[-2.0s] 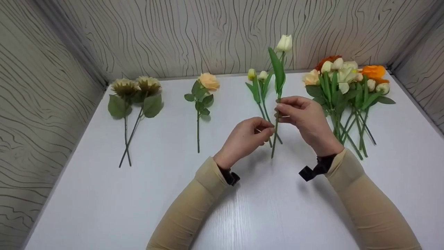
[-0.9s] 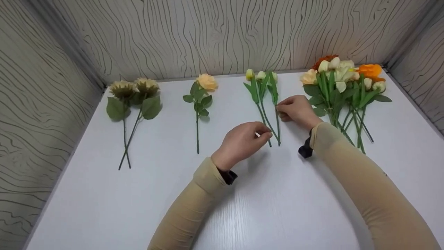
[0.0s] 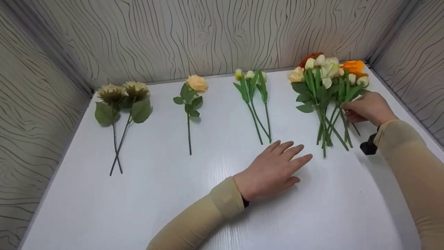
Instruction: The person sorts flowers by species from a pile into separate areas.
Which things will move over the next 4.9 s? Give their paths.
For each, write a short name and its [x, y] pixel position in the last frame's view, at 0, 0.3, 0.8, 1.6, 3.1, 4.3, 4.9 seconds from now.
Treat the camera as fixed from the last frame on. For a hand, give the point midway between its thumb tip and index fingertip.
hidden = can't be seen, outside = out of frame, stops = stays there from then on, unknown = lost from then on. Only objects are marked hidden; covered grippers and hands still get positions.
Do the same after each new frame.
white tulip: [349, 100] [349, 103] [355, 96] [265, 81] [263, 87] [249, 100] [249, 100]
left hand: [308, 172] [307, 174] [301, 159] [267, 133] [268, 136] [268, 148] [306, 171]
right hand: [346, 115] [341, 118] [354, 106] [269, 104] [268, 106] [272, 105] [332, 112]

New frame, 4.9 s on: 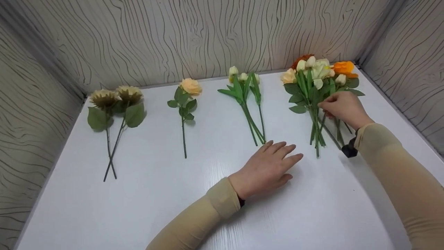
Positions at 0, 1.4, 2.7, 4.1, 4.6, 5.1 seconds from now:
white tulip: [310, 97] [317, 99] [261, 81] [253, 99] stops
left hand: [301, 171] [294, 170] [260, 144] [245, 126] unknown
right hand: [324, 112] [328, 123] [262, 101] [259, 107] [275, 105] [333, 105]

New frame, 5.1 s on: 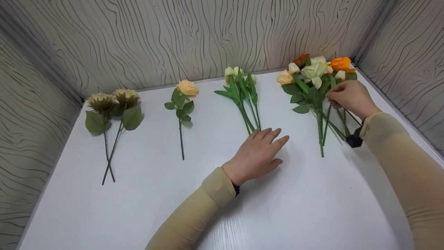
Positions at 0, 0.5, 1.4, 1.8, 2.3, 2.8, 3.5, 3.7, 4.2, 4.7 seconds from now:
white rose: [317, 103] [319, 103] [325, 87] [260, 76] [244, 76] [245, 80] [230, 91] [189, 98] [172, 114] [169, 115]
left hand: [289, 155] [309, 168] [282, 153] [262, 136] [256, 138] [254, 136] [235, 134] [200, 134] [181, 141] [179, 143]
right hand: [329, 103] [324, 123] [327, 106] [267, 103] [252, 109] [254, 106] [250, 108] [248, 109] [246, 113] [249, 120]

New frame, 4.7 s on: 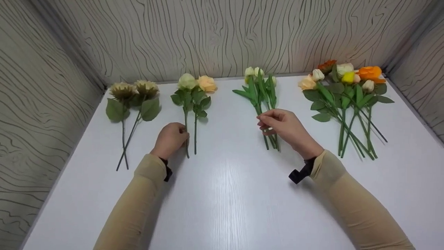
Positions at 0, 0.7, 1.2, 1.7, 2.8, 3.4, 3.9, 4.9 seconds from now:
orange sunflower: [347, 96] [347, 96] [347, 96] [347, 97] [339, 74] [254, 96] [253, 98] [245, 99]
left hand: [193, 139] [206, 125] [299, 160] [311, 167] [292, 142] [263, 113] [261, 114] [250, 116]
right hand: [265, 124] [339, 112] [370, 128] [375, 127] [359, 112] [272, 142] [262, 153] [264, 147]

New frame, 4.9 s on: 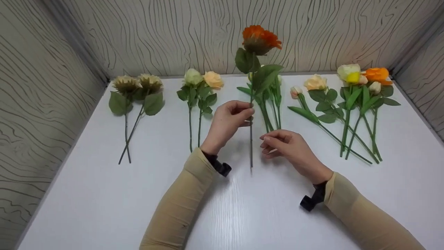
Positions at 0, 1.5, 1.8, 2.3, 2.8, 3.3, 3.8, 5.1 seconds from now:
orange sunflower: [252, 96] [131, 106] [133, 110] stops
pale pink tulip: [321, 124] [321, 124] [321, 124] [321, 124] [324, 126] [332, 110] [305, 93] [287, 98]
left hand: [255, 114] [149, 106] [208, 112] [299, 155] [307, 165] [296, 152] [295, 148] [275, 132]
right hand: [268, 145] [280, 140] [318, 125] [331, 133] [332, 140] [335, 126] [302, 116] [289, 112]

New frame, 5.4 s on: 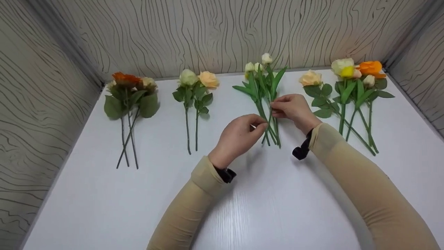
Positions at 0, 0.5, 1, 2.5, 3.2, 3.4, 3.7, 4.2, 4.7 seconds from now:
yellow tulip: [343, 103] [343, 103] [343, 103] [337, 90] [277, 86] [277, 91] [276, 93] [265, 97] [260, 98]
left hand: [272, 131] [274, 134] [279, 138] [297, 150] [278, 138] [278, 140] [277, 136] [270, 128] [266, 120]
right hand: [277, 109] [278, 111] [294, 109] [337, 103] [279, 111] [279, 111] [278, 112] [287, 105] [288, 105]

